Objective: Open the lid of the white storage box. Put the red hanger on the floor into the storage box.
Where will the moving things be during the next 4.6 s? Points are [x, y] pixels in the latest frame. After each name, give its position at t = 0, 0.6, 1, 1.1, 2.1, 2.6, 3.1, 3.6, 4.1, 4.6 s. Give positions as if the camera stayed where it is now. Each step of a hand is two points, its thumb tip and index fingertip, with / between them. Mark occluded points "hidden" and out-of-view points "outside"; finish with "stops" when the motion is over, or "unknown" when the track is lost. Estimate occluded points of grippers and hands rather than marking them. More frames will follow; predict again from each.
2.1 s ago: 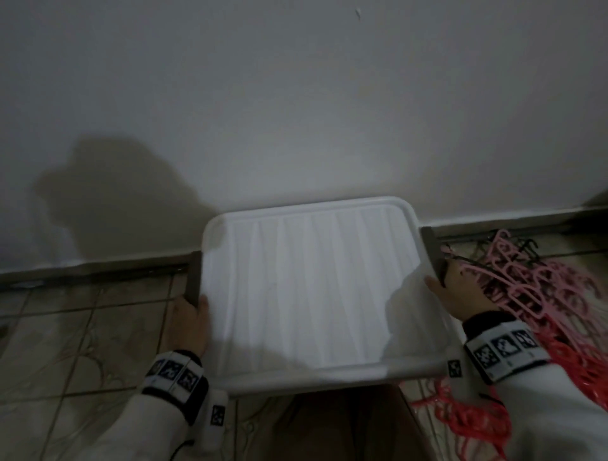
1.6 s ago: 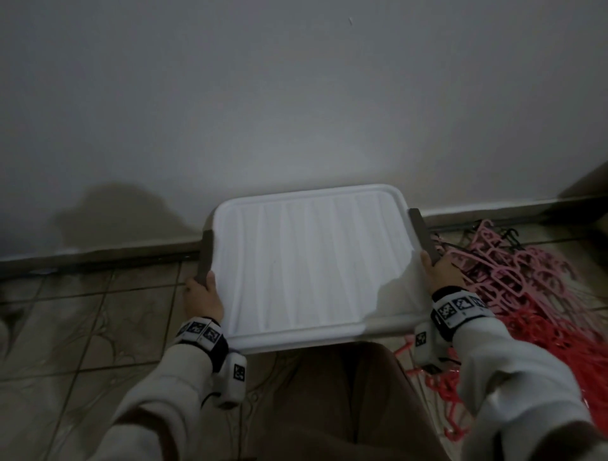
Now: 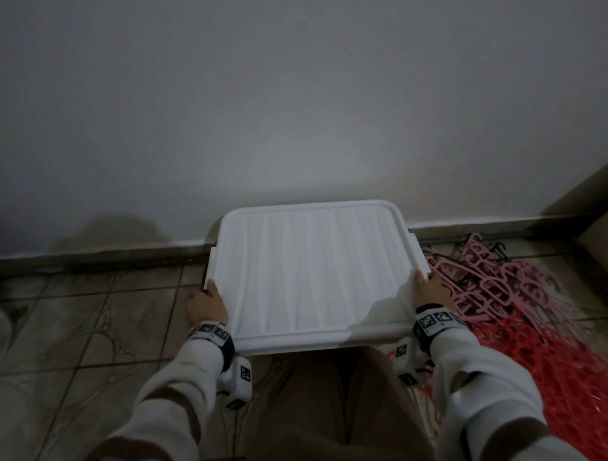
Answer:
white storage box lid: [317, 273] [319, 275] [311, 262] [314, 260] [303, 151] [307, 185] [308, 188] [431, 226] stops
bunch of red hangers: [541, 371] [541, 371] [541, 371] [541, 371] [541, 371] [541, 371] [541, 371] [541, 371] [541, 371] [565, 375]
left hand: [207, 283]/[198, 293] [212, 298]/[211, 311] [201, 273]/[204, 285] [201, 271]/[201, 278] [186, 89]/[189, 128] [222, 151]/[218, 171] [236, 169]/[213, 172] [464, 233]/[475, 225] [515, 375]/[488, 338] [500, 370]/[502, 347]
right hand: [418, 271]/[428, 280] [445, 297]/[440, 303] [413, 299]/[432, 282] [419, 292]/[437, 279] [405, 86]/[427, 97] [373, 140]/[394, 150] [383, 182]/[408, 173] [517, 309]/[529, 300] [572, 429]/outside [562, 418]/[596, 422]

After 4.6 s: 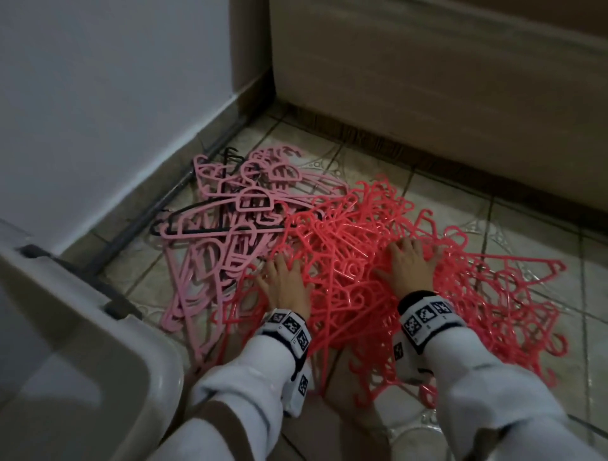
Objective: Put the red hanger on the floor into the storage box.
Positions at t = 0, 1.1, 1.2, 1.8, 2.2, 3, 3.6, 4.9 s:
bunch of red hangers: [340, 261] [371, 271] [379, 267] [454, 303] [497, 298] [408, 299] [368, 188] outside
left hand: [311, 278]/[297, 255] [345, 252]/[339, 245] [349, 247]/[344, 238] [368, 207]/[394, 190] [378, 153]/[411, 134] [350, 220]/[360, 208] unknown
right hand: [372, 268]/[388, 246] [372, 248]/[367, 234] [369, 245]/[369, 229] [415, 193]/[413, 185] [463, 120]/[462, 119] [373, 228]/[393, 176] unknown

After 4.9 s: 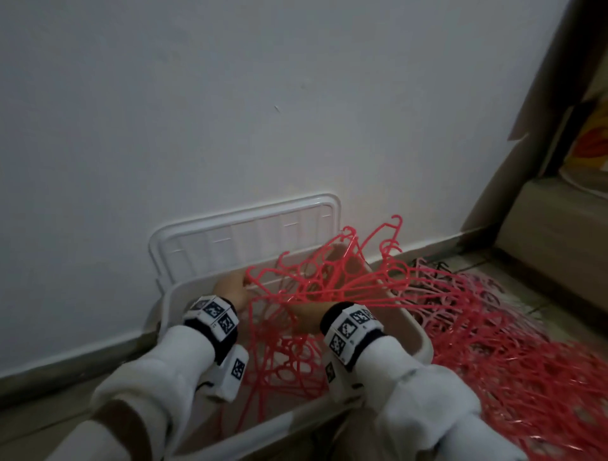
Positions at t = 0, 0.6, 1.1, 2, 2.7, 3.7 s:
bunch of red hangers: [304, 309] [315, 329] [314, 310] [314, 310] [314, 310] [302, 357]
left hand: [255, 288]/[257, 282] [311, 257]/[317, 247] [418, 313]/[422, 273] [419, 340]/[425, 312] [367, 332]/[363, 292] [281, 370]/[280, 354]
right hand: [291, 323]/[280, 299] [342, 287]/[331, 283] [439, 309]/[438, 283] [447, 290]/[444, 288] [412, 288]/[400, 286] [324, 326]/[312, 315]

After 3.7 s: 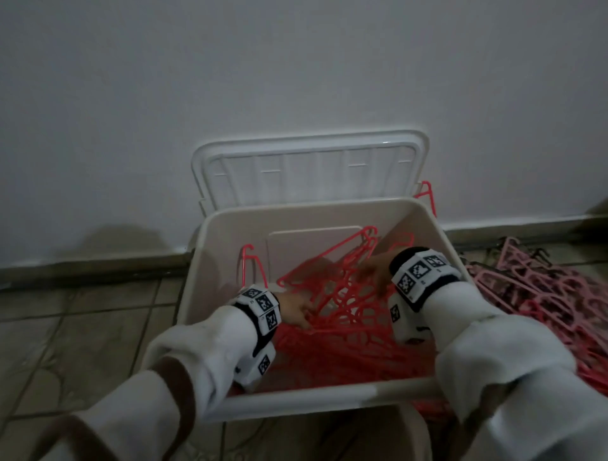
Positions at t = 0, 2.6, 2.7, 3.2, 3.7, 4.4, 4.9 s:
bunch of red hangers: [337, 318] [323, 319] [324, 318] [327, 324] [332, 326] stops
left hand: [312, 327]/[314, 309] [298, 306]/[284, 278] [301, 304]/[285, 268] [304, 277]/[322, 262] [346, 310]/[352, 304] [327, 324]/[340, 318] [333, 329]/[341, 321]

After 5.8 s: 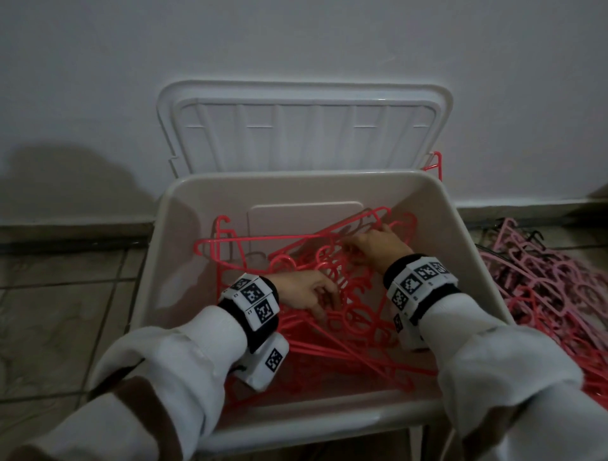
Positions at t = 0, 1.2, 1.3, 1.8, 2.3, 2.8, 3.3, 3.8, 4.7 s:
bunch of red hangers: [325, 309] [323, 307] [320, 306] [318, 307] [318, 316] [320, 313] [314, 320] stops
red plastic hanger: [356, 257] [369, 261] [366, 261] [389, 252] [386, 249] [396, 258] [390, 250] [388, 227] [363, 235]
left hand: [326, 316]/[338, 308] [325, 241]/[323, 244] [320, 233]/[318, 236] [326, 239]/[325, 233] [345, 287]/[339, 270] [319, 260]/[342, 253] [346, 268]/[348, 272] [334, 227]/[316, 211] [282, 249]/[291, 234]
right hand: [349, 254]/[338, 242] [351, 243]/[344, 238] [346, 249]/[339, 244] [374, 230]/[372, 224] [370, 227]/[366, 219] [378, 234]/[386, 232] [372, 219]/[379, 220] [391, 190]/[391, 203] [380, 214]/[376, 212]

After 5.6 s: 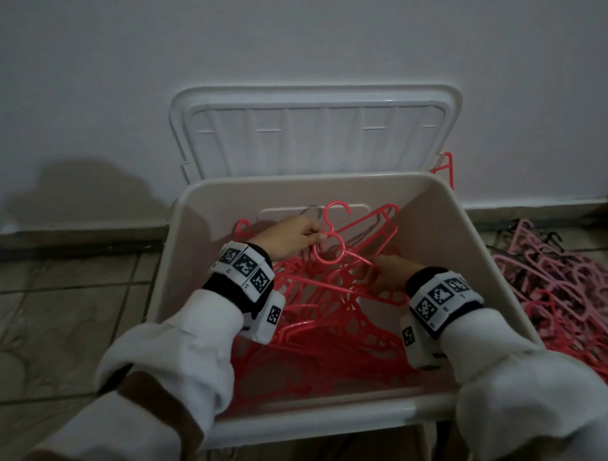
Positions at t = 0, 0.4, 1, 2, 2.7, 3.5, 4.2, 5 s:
red plastic hanger: [325, 266] [313, 257] [300, 218] [300, 212] [297, 214] [331, 242] [320, 230] [331, 217]
red plastic hanger: hidden hidden [371, 279] [377, 262] [382, 243] [354, 255] [328, 237] [338, 225]
left hand: [326, 236]/[324, 249] [312, 222]/[312, 235] [287, 192]/[296, 205] [288, 181]/[295, 194] [289, 187]/[295, 185] [344, 218]/[344, 219] [318, 207]/[318, 219] [325, 208]/[328, 208]
right hand: [365, 292]/[359, 274] [353, 283]/[359, 288] [363, 277]/[351, 254] [357, 255]/[364, 267] [375, 230]/[376, 228] [350, 220]/[343, 221] [363, 252]/[370, 255] [357, 280]/[353, 273]

